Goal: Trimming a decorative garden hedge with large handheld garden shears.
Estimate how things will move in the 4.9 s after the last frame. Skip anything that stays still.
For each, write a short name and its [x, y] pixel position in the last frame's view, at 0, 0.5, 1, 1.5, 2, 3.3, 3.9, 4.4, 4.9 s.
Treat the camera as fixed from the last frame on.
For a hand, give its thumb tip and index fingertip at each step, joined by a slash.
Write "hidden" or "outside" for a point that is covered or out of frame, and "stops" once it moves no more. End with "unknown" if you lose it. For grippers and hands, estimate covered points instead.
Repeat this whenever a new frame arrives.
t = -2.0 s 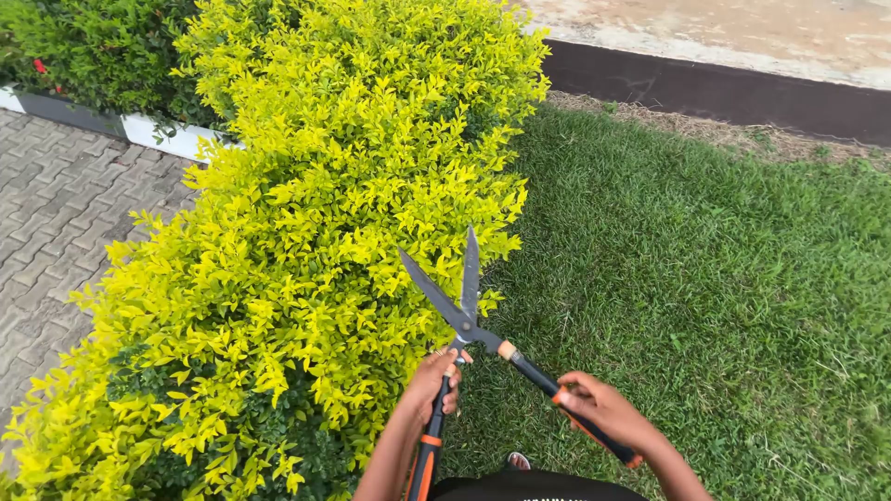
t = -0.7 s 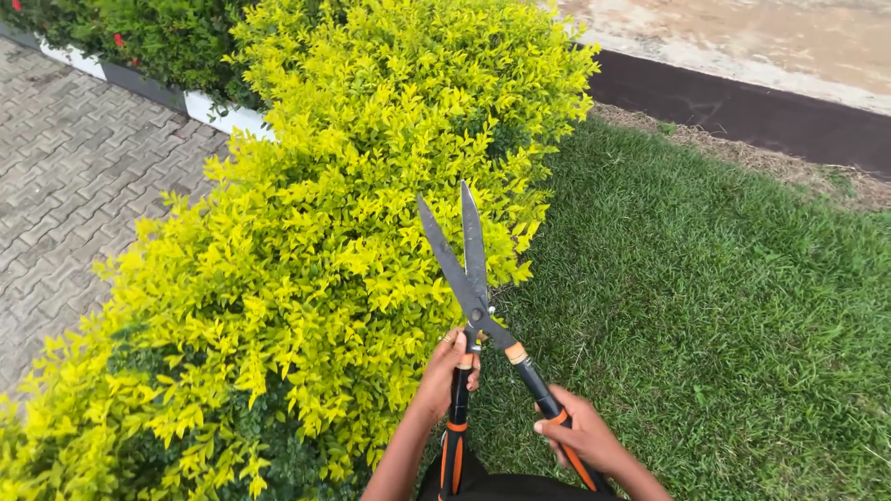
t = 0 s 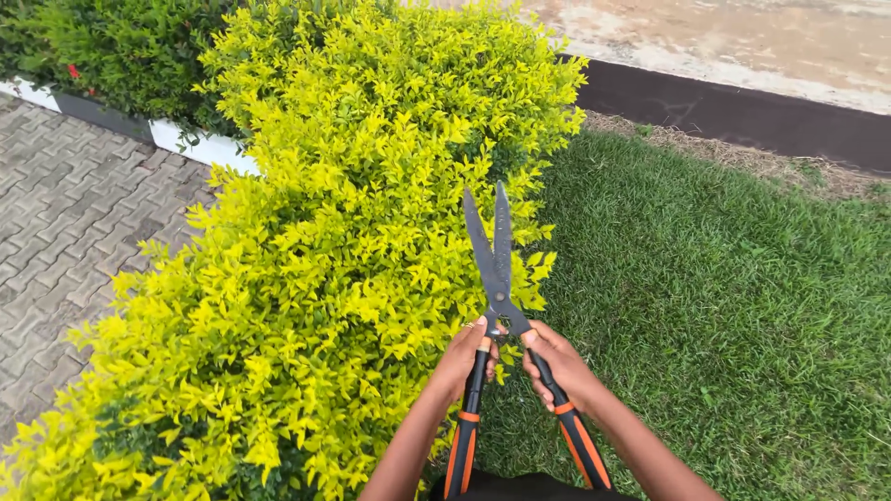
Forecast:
black and orange hedge shears: [501, 306] [538, 267] [587, 234] [599, 236] [573, 263] [521, 359] [499, 348] [476, 330] [476, 336]
left hand: [480, 319]/[500, 332] [518, 285]/[520, 284] [544, 301]/[537, 313] [589, 346]/[581, 345] [565, 399]/[559, 382] [510, 495]/[509, 471] [498, 481]/[488, 462] [502, 450]/[492, 439] [522, 444]/[504, 437]
right hand: [528, 333]/[513, 324] [556, 282]/[549, 292] [605, 247]/[604, 254] [618, 246]/[607, 258] [625, 288]/[604, 285] [595, 417]/[583, 396] [571, 391]/[556, 377] [534, 377]/[522, 363] [538, 380]/[530, 375]

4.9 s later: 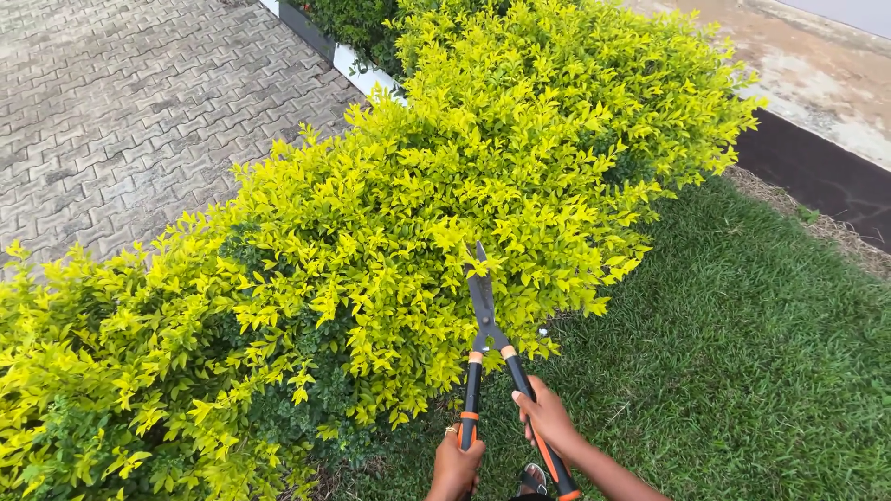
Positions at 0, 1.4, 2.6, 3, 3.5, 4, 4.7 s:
black and orange hedge shears: [487, 328] [491, 324] [540, 312] [549, 275] [553, 281] [561, 337] [586, 376]
left hand: [478, 444]/[469, 430] [460, 450]/[451, 426] [472, 409]/[464, 403] [499, 376]/[492, 370] [490, 383]/[487, 374] [436, 394]/[448, 387] [456, 403]/[466, 397]
right hand: [519, 397]/[516, 389] [536, 391]/[530, 372] [582, 387]/[573, 376] [551, 345]/[550, 343] [559, 353]/[555, 348] [587, 437]/[591, 420] [592, 487]/[599, 471]

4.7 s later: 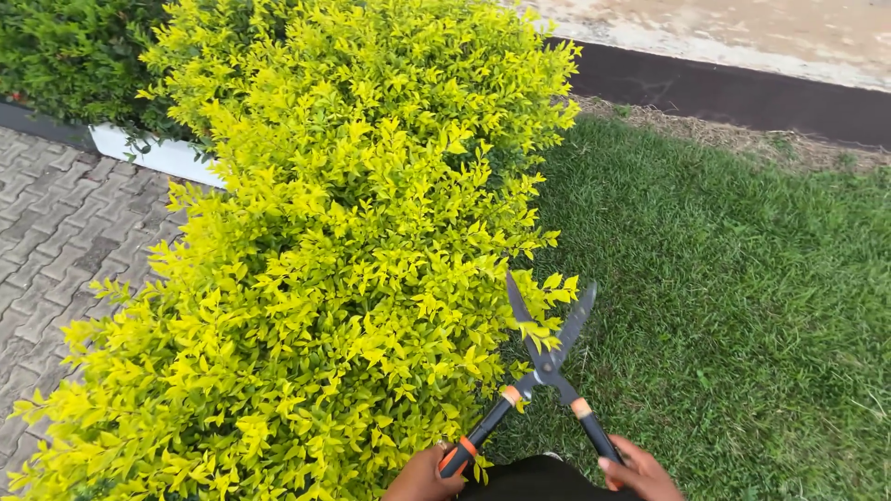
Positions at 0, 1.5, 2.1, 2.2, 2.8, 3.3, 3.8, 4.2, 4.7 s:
black and orange hedge shears: [546, 372] [520, 313] [504, 264] [505, 255] [483, 238] [497, 240] [524, 242] [518, 275] [496, 246]
left hand: [456, 482]/[460, 466] [468, 449]/[452, 423] [496, 392]/[481, 383] [502, 377]/[480, 367] [517, 348]/[497, 350] [556, 345]/[534, 341] [556, 375]/[536, 370] [544, 421]/[514, 406] [558, 341]/[528, 348]
right hand: [603, 464]/[596, 444] [585, 389]/[576, 368] [575, 316]/[561, 303] [573, 303]/[558, 296] [541, 284]/[536, 286] [559, 289]/[546, 285] [612, 257]/[589, 258] [619, 271]/[597, 272] [567, 265]/[558, 269]

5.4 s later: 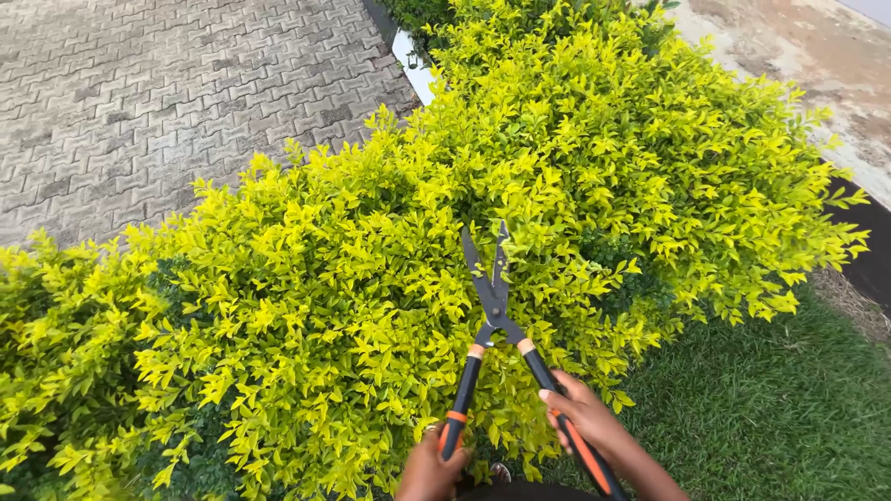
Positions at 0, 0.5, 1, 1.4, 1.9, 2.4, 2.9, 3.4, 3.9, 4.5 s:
black and orange hedge shears: [497, 319] [478, 313] [466, 295] [477, 304] [494, 321] [500, 304] [484, 271] [481, 277] [484, 274] [474, 232]
left hand: [465, 453]/[450, 430] [429, 448]/[421, 426] [440, 417]/[435, 409] [459, 432]/[447, 411] [426, 448]/[423, 424] [436, 423]/[428, 401] [464, 392]/[455, 392] [487, 405]/[470, 390] [458, 406]/[443, 386] [430, 338]/[423, 333]
right hand: [543, 395]/[538, 376] [537, 384]/[529, 373] [493, 368]/[491, 365] [494, 381]/[493, 377] [537, 403]/[533, 386] [540, 383]/[544, 362] [513, 340]/[510, 334] [513, 346]/[512, 348] [531, 346]/[528, 333] [523, 286]/[516, 280]

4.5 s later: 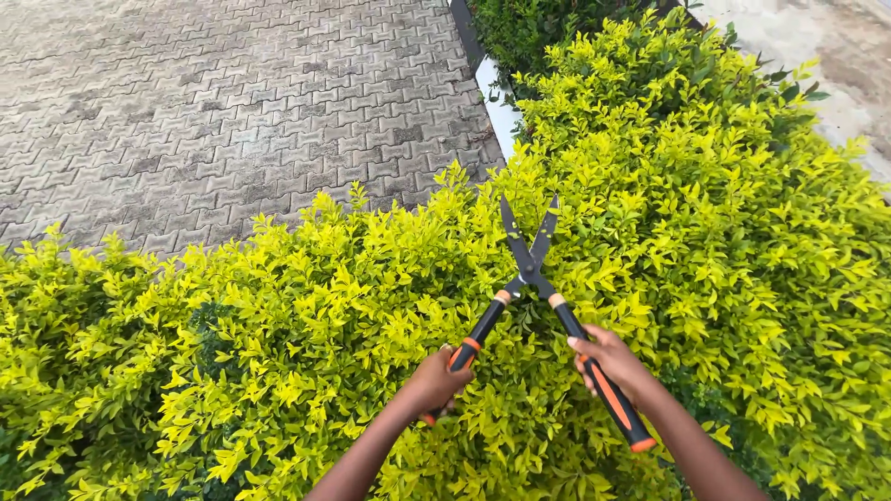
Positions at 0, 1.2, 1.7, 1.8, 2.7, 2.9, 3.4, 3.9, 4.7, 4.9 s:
black and orange hedge shears: [530, 276] [519, 266] [514, 271] [515, 272] [572, 325] [568, 318] [561, 290] [561, 295] [500, 322] [492, 325]
left hand: [468, 377]/[462, 370] [492, 361]/[482, 357] [490, 376]/[481, 373] [490, 377]/[479, 372] [486, 432]/[479, 420] [483, 416]/[481, 404] [523, 396]/[519, 391] [533, 420]/[525, 401] [465, 471]/[453, 446] [464, 474]/[450, 452]
right hand: [574, 341]/[567, 331] [543, 315]/[540, 317] [536, 330]/[532, 330] [536, 332]/[531, 329] [628, 418]/[618, 412] [620, 403]/[611, 392] [576, 363]/[577, 364] [582, 379]/[578, 373] [585, 382]/[574, 374] [578, 380]/[568, 375]

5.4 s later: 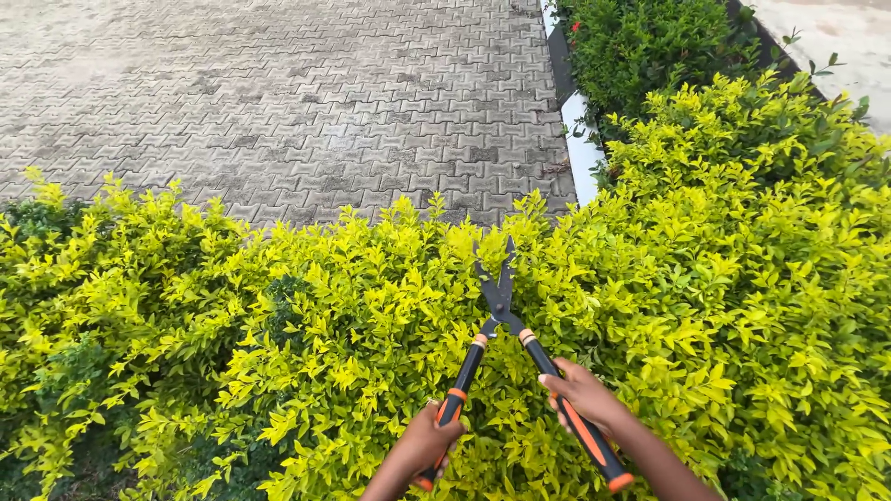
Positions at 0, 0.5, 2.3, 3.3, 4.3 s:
black and orange hedge shears: [501, 315] [503, 316] [511, 391] [496, 359] [486, 329]
left hand: [461, 427]/[454, 420] [481, 430]/[473, 421] outside outside/[467, 475] [480, 451]/[468, 436]
right hand: [544, 381]/[541, 371] [526, 386]/[526, 381] [583, 474]/[573, 461] [548, 438]/[541, 426] [516, 401]/[518, 399]

